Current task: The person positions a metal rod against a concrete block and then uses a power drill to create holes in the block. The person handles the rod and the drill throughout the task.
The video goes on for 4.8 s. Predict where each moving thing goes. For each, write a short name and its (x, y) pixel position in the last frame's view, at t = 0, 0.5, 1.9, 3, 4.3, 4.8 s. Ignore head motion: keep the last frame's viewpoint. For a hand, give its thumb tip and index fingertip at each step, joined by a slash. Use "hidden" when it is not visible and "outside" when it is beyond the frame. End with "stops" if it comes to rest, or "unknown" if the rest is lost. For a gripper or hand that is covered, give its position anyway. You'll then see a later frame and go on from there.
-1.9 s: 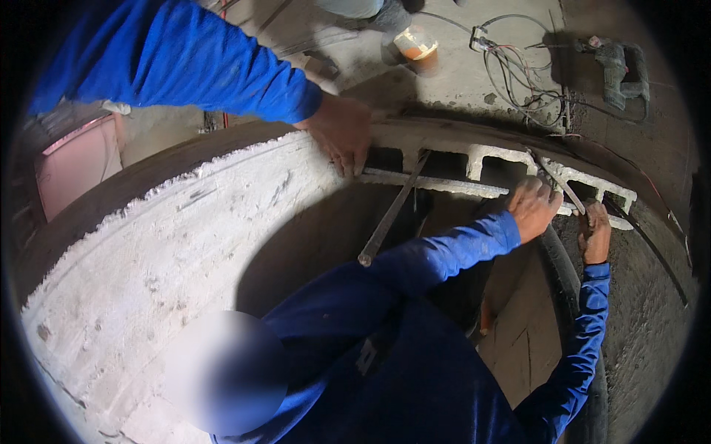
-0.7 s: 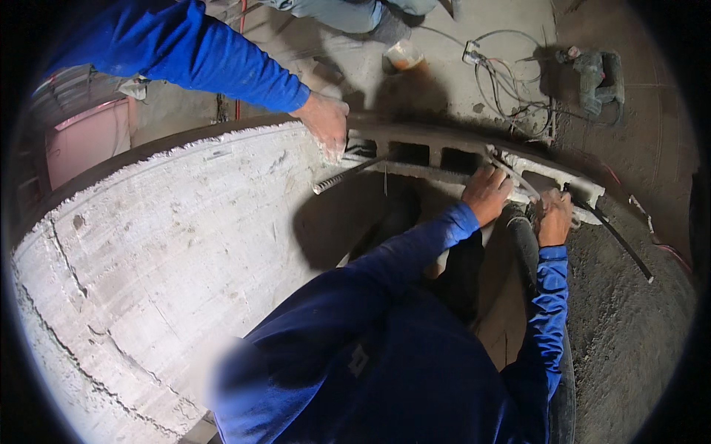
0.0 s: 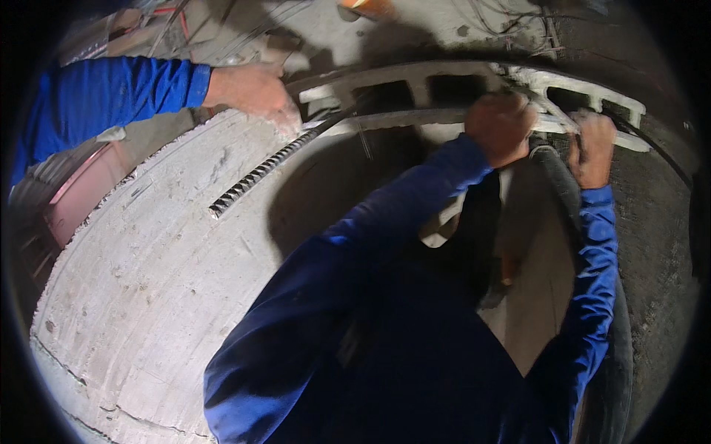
straight steel rebar rod: (458, 115) (501, 121) (491, 108) (463, 125) (468, 264) (548, 310)
hooked metal rebar bending tool: (554, 112) (558, 144) (554, 166) (570, 99) (564, 197) (586, 263)
left hand: (519, 128)/(522, 124) (514, 163)/(511, 138) (417, 108)/(419, 88) (430, 128)/(432, 106) (366, 284)/(365, 264) (482, 301)/(479, 289)
right hand: (574, 132)/(575, 117) (575, 161)/(575, 143) (530, 191)/(525, 191) (558, 128)/(560, 115) (552, 189)/(551, 178) (557, 268)/(559, 261)

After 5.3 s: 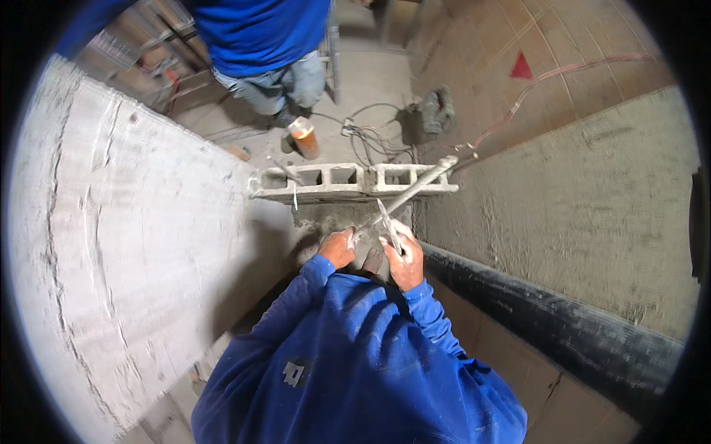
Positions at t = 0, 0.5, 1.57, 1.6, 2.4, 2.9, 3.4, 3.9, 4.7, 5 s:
straight steel rebar rod: (383, 213) (291, 273) (279, 207) (280, 207) (282, 209) (282, 209) (282, 209) hidden hidden hidden
hooked metal rebar bending tool: (390, 229) (378, 255) (354, 257) (352, 255) (300, 338) (220, 361) hidden hidden hidden hidden
gray corded hammer drill: (437, 111) (437, 111) (437, 111) (437, 111) (437, 111) (437, 111) (437, 111) (437, 111) (428, 109) (403, 121)
left hand: (356, 240)/(351, 237) (308, 253)/(315, 255) (293, 203)/(291, 213) (294, 200)/(289, 210) (309, 338)/(309, 335) (231, 367)/(226, 373) (217, 368)/(211, 369) (304, 313)/(300, 309) (293, 321)/(290, 324) (292, 325)/(290, 327)
right hand: (389, 241)/(388, 231) (369, 261)/(368, 251) (359, 273)/(364, 264) (358, 271)/(362, 260) (338, 321)/(326, 306) (399, 242)/(398, 236) (388, 233)/(393, 225) (417, 108)/(431, 109) (435, 103)/(448, 108) (403, 110)/(410, 112)

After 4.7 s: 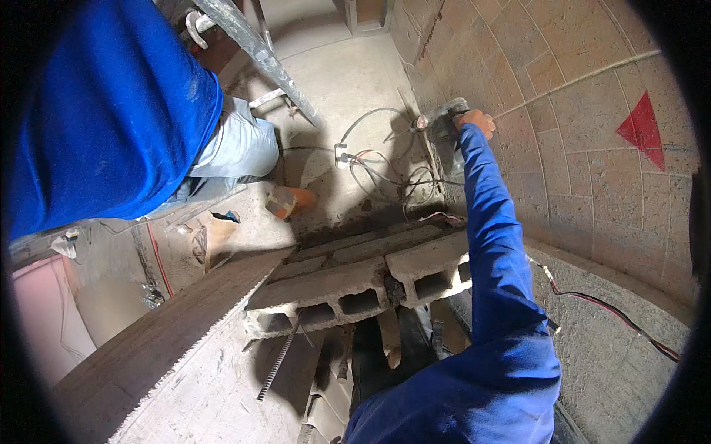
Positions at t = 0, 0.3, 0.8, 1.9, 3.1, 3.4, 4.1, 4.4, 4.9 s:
gray corded hammer drill: (449, 128) (416, 154) (417, 204) (469, 410) (447, 404) (445, 381) (436, 346) (435, 343) (428, 335)
left hand: (344, 414)/(341, 412) (344, 417)/(342, 415) (366, 351)/(366, 340) (436, 400)/(458, 394) (420, 412)/(428, 396) (419, 388)/(431, 378) (432, 367)/(423, 339) (431, 364)/(421, 336) (402, 334)/(405, 315)
right hand: (457, 116)/(476, 118) (413, 138)/(424, 135) (415, 205)/(421, 179) (490, 440)/(506, 412) (488, 421)/(483, 391) (496, 367)/(488, 355) (478, 318)/(471, 322) (475, 315)/(469, 318) (462, 298)/(456, 305)

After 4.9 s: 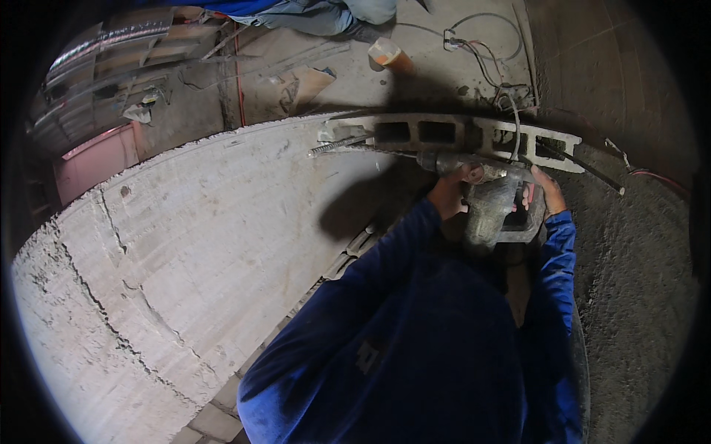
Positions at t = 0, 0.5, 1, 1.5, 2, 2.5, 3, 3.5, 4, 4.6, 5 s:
left hand: (471, 175)/(477, 168) (454, 158)/(472, 157) (467, 157)/(482, 159) (475, 162)/(491, 164) (475, 160)/(489, 161) (473, 163)/(484, 160) (471, 159)/(482, 158) (467, 154)/(482, 155) (466, 156)/(479, 157) (474, 161)/(484, 156) (477, 161)/(490, 161)
right hand: (535, 168)/(526, 178) (523, 160)/(516, 168) (534, 162)/(526, 170) (540, 166)/(532, 175) (539, 163)/(532, 171) (533, 158)/(526, 166) (532, 157)/(527, 167) (533, 153)/(530, 169) (531, 153)/(528, 165) (535, 152)/(529, 161) (538, 155)/(531, 162)

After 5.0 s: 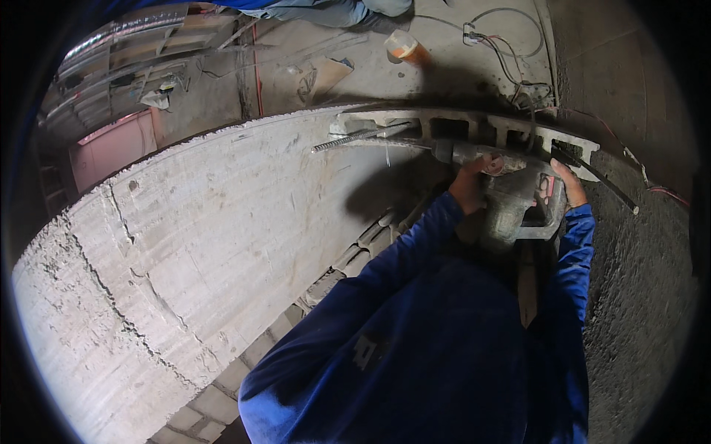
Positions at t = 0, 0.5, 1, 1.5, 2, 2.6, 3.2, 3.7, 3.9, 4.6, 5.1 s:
gray corded hammer drill: (513, 192) (510, 190) (500, 189) (512, 191) (511, 190) (510, 187) (510, 185) (508, 186) (492, 184) (494, 190) (492, 192)
left hand: (490, 162)/(504, 163) (484, 155)/(499, 156) (475, 159)/(490, 156) (486, 156)/(500, 156) (489, 168)/(496, 155) (489, 170)/(495, 157) (492, 160)/(500, 150) (496, 173)/(496, 164) (485, 171)/(491, 164) (477, 176)/(475, 158) (465, 165)/(478, 164)
right hand: (554, 159)/(547, 166) (549, 157)/(543, 167) (540, 156)/(534, 168) (552, 160)/(545, 165) (549, 157)/(543, 167) (549, 156)/(545, 166) (548, 149)/(545, 163) (547, 151)/(543, 162) (535, 151)/(532, 162) (533, 158)/(527, 163) (530, 160)/(527, 167)

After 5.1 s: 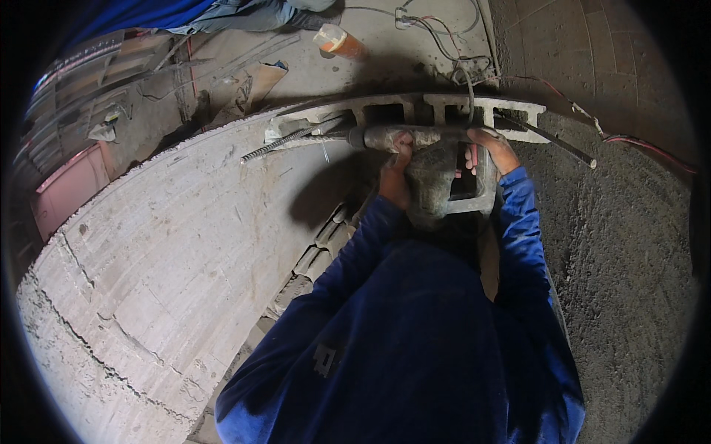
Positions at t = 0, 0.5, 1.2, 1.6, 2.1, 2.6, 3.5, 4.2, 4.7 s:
gray corded hammer drill: (435, 170) (434, 169) (435, 169) (436, 170) (437, 169) (438, 172) (441, 175) (443, 173) (451, 172)
left hand: (403, 148)/(417, 145) (400, 148)/(411, 143) (407, 142)/(416, 142) (414, 142)/(404, 144) (403, 163)/(400, 140) (410, 158)/(417, 140) (421, 164)/(420, 149) (426, 163)/(424, 150) (436, 164)/(432, 150)
right hand: (471, 132)/(469, 139) (472, 135)/(468, 141) (471, 137)/(467, 140) (471, 137)/(468, 142) (473, 137)/(468, 141) (478, 134)/(473, 142) (477, 139)/(471, 143) (480, 137)/(475, 141) (491, 137)/(486, 144)

